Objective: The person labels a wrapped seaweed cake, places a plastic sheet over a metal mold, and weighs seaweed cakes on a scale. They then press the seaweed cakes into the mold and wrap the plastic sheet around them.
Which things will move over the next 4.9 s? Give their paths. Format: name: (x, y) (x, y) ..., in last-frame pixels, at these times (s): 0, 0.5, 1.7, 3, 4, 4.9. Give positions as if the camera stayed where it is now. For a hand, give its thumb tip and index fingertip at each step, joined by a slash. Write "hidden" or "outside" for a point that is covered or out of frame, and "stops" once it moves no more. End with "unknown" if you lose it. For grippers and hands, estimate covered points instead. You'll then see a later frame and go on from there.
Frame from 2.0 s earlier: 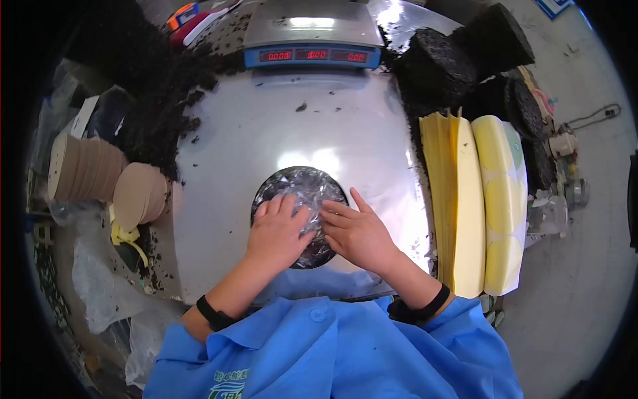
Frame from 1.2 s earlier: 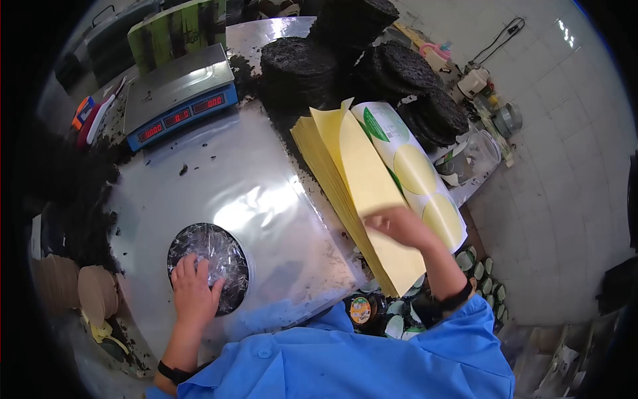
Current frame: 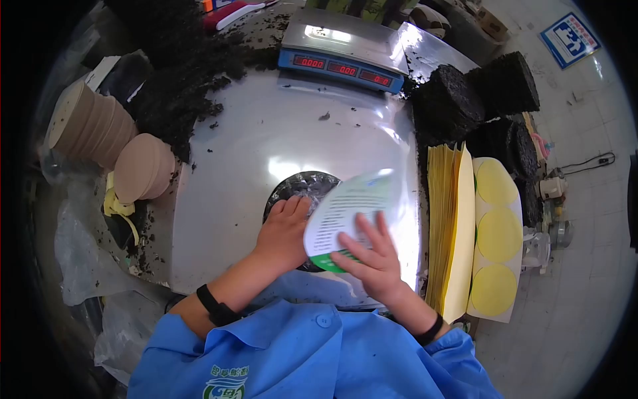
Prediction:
plastic-wrapped seaweed cake: (304, 209) (308, 220) (308, 230) hidden hidden hidden
round metal ring mold: (309, 217) (309, 217) (416, 309) (309, 201) stops
round green and white label: (346, 219) (306, 220) (308, 229) hidden hidden hidden
clear plastic sheet: hidden hidden hidden (306, 216) (306, 183) (306, 183)
brown cardboard disc: (140, 168) (140, 168) (140, 168) (140, 168) (141, 168) (142, 151)
round dark seaweed cake: (460, 92) (460, 92) (460, 92) (460, 92) (458, 88) (363, 38)
left hand: (317, 236)/(316, 212) (315, 232)/(310, 208) (322, 263)/(332, 212) (303, 242)/(300, 235) (152, 197)/(138, 169) (143, 170)/(140, 157)
right hand: (344, 263)/(327, 250) (298, 224)/(309, 181) (312, 273)/(297, 230) (311, 270)/(309, 266) (451, 101)/(465, 90) (367, 62)/(374, 40)

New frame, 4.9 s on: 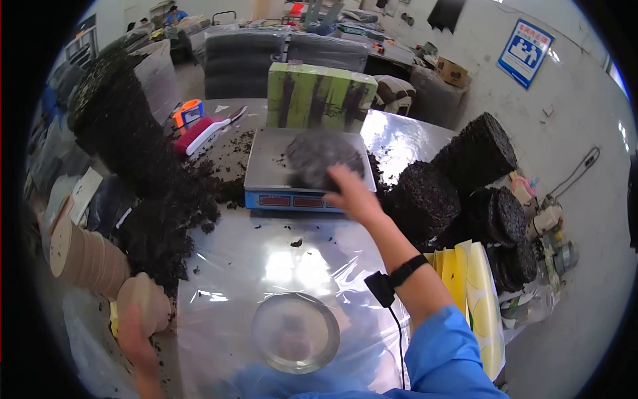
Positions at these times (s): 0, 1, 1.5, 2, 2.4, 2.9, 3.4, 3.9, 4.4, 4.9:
brown cardboard disc: (140, 304) (297, 333) stops
round dark seaweed cake: (324, 160) (309, 163) stops
round dark seaweed cake: (429, 192) (421, 188) (419, 189) (425, 189) (445, 147) (318, 164) (318, 164) (320, 163) (311, 160) (312, 160)
left hand: (145, 323)/(139, 312) (295, 357)/(309, 351) (295, 358)/(307, 351) (295, 359)/(307, 352) (294, 360)/(307, 352) (292, 362)/(306, 351) (302, 370)/(305, 352) (265, 332)/(269, 308) (313, 192)/(316, 175) (267, 161)/(267, 160)
right hand: (328, 197)/(332, 169) (416, 208)/(427, 187) (410, 202)/(426, 188) (421, 208)/(425, 189) (470, 168)/(472, 158) (373, 166)/(382, 163) (346, 180)/(351, 135) (335, 203)/(325, 170) (328, 189)/(317, 168) (329, 192)/(319, 170)

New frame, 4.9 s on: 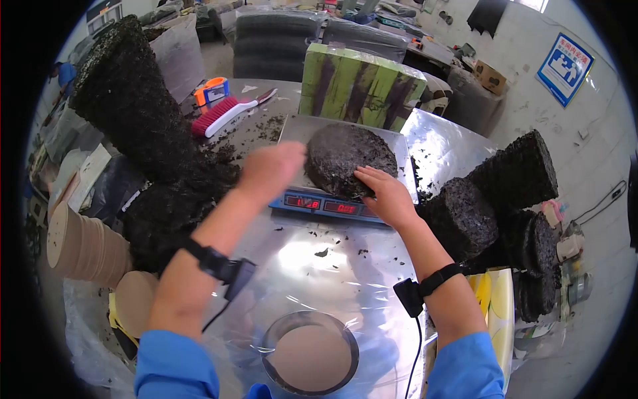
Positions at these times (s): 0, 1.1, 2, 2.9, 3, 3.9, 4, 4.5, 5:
round dark seaweed cake: (343, 161) (343, 161) (343, 161) (343, 161) (343, 161) (343, 161) (343, 161) (339, 292) (329, 325)
round dark seaweed cake: (352, 160) (354, 160) (351, 160) (326, 322) (311, 369) (303, 362) (307, 353) (297, 369) hidden
left hand: (300, 158)/(298, 156) (323, 163)/(319, 163) (136, 303)/(136, 272) (184, 379)/(173, 360) (232, 394)/(221, 376) (309, 387)/(301, 349) (312, 395)/(307, 361) (264, 350)/(258, 320) (283, 338)/(283, 311)
right hand: (367, 200)/(358, 172) (358, 206)/(358, 168) (376, 202)/(372, 160) (390, 347)/(371, 339) (358, 388)/(341, 379) (323, 325)/(316, 289) (319, 245)/(321, 189) (356, 360)/(329, 351) (331, 389)/(312, 379)

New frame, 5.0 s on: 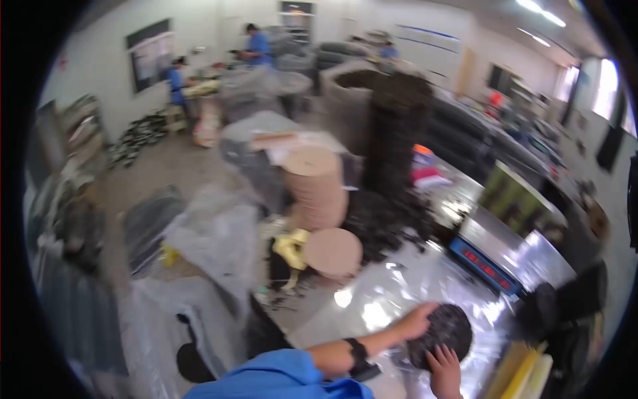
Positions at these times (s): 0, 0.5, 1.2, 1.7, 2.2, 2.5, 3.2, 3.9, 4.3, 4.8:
clear plastic sheet: (414, 324) (414, 324) (414, 324) (414, 324) (414, 324) (414, 324) (434, 348) (435, 350) (435, 350) (406, 358)
round dark seaweed cake: (441, 336) (438, 337) (440, 335) (439, 338) (434, 346) (433, 349) (433, 353) (442, 356) (433, 354) (437, 349)
left hand: (425, 321)/(437, 303) (424, 319)/(436, 305) (420, 321)/(435, 304) (434, 321)/(444, 305) (420, 320)/(422, 288) (378, 302)/(380, 298) (439, 349)/(441, 348) (440, 353)/(449, 346) (435, 372)/(444, 355) (427, 375)/(437, 361)
right hand: (434, 367)/(428, 354) (432, 366)/(427, 352) (430, 354)/(447, 325) (411, 347)/(427, 323) (408, 354)/(424, 330) (407, 358)/(422, 334) (412, 380)/(419, 365) (410, 392)/(424, 371) (434, 383)/(466, 355) (436, 357)/(441, 336)

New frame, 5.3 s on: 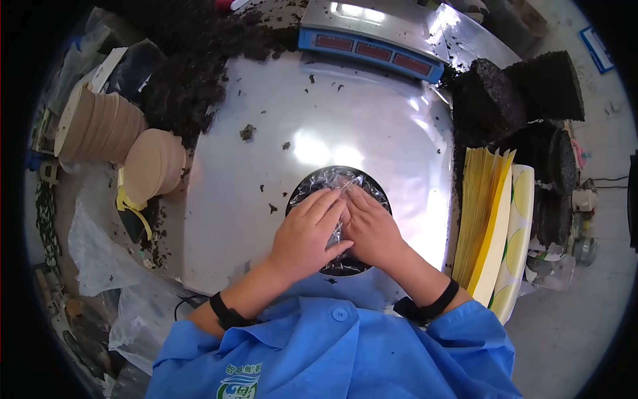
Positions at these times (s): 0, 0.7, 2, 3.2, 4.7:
yellow-backed label sheet: (516, 244) (516, 244) (515, 257) stops
clear plastic sheet: (339, 217) (327, 209) (308, 192) (318, 196) (353, 209)
round green and white label: hidden hidden (508, 299) (532, 319) (333, 216)
left hand: (347, 242)/(342, 204) (346, 236)/(351, 206) (345, 237)/(351, 208) (348, 238)/(350, 207) (302, 251)/(285, 186)
right hand: (347, 224)/(343, 200) (357, 236)/(361, 200) (488, 306)/(500, 300) (540, 337)/(537, 332) (299, 234)/(297, 194)

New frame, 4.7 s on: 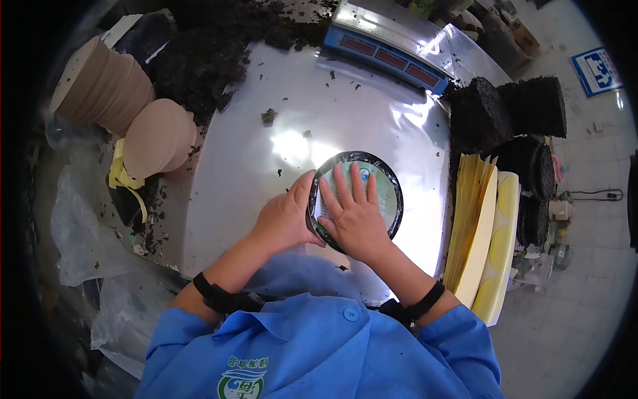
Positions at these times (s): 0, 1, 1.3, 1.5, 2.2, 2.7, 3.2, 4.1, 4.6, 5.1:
round metal ring mold: (356, 202) (442, 267) (432, 244) (429, 246) (419, 232) (419, 232) (419, 232) (503, 251) (301, 374) (368, 210)
clear plastic sheet: hidden (335, 199) (335, 199) (335, 199) (339, 202) (329, 206) (327, 210) (341, 171) (338, 153) (307, 201)
left hand: (320, 237)/(308, 171) (311, 281)/(331, 260) (314, 281)/(327, 260) (313, 280)/(315, 268) (321, 250)/(320, 246) (294, 298)/(292, 288) (306, 274)/(305, 267) (339, 215)/(329, 218) (393, 107)/(378, 109) (302, 260)/(318, 225)
right hand: (320, 219)/(323, 179) (417, 267)/(421, 262) (409, 286)/(415, 266) (403, 276)/(408, 270) (380, 295)/(381, 281) (353, 280)/(364, 279) (385, 283)/(389, 280) (484, 287)/(484, 278) (325, 368)/(323, 361) (326, 265)/(317, 234)

